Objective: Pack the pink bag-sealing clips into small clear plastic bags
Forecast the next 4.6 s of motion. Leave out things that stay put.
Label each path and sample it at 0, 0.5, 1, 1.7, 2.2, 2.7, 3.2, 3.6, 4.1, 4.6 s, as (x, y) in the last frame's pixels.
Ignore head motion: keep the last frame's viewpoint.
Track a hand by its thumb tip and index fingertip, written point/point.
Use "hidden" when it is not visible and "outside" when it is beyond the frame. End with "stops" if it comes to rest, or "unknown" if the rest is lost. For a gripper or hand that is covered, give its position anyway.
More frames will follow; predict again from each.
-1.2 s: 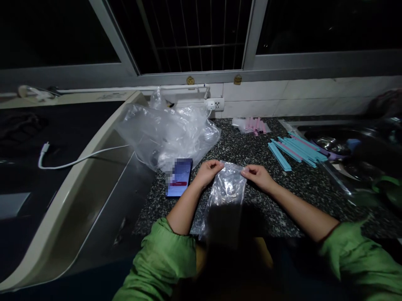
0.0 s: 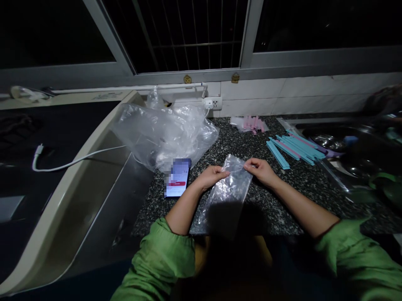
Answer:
small clear plastic bag: (225, 195) (231, 183) (244, 166) (229, 191) (225, 188) (225, 188) (225, 191) (224, 193) (223, 197) (223, 197)
long light blue sealing clip: (276, 155) (276, 155) (276, 155) (276, 155) (275, 153) (269, 155) (251, 151) (239, 156) (230, 164) (229, 165)
left hand: (232, 172)/(228, 177) (233, 173)/(226, 180) (231, 170)/(220, 178) (236, 171)/(232, 175) (227, 169)/(226, 165) (227, 164)/(225, 166) (226, 163)/(225, 167) (226, 169)/(227, 166) (225, 170)/(225, 170) (228, 165)/(226, 169)
right hand: (242, 166)/(245, 170) (249, 159)/(251, 161) (262, 149)/(263, 152) (246, 161)/(247, 164) (273, 154)/(277, 154) (270, 157)/(275, 158) (256, 157)/(260, 157) (247, 163)/(248, 162) (240, 172)/(241, 170) (239, 172)/(240, 170)

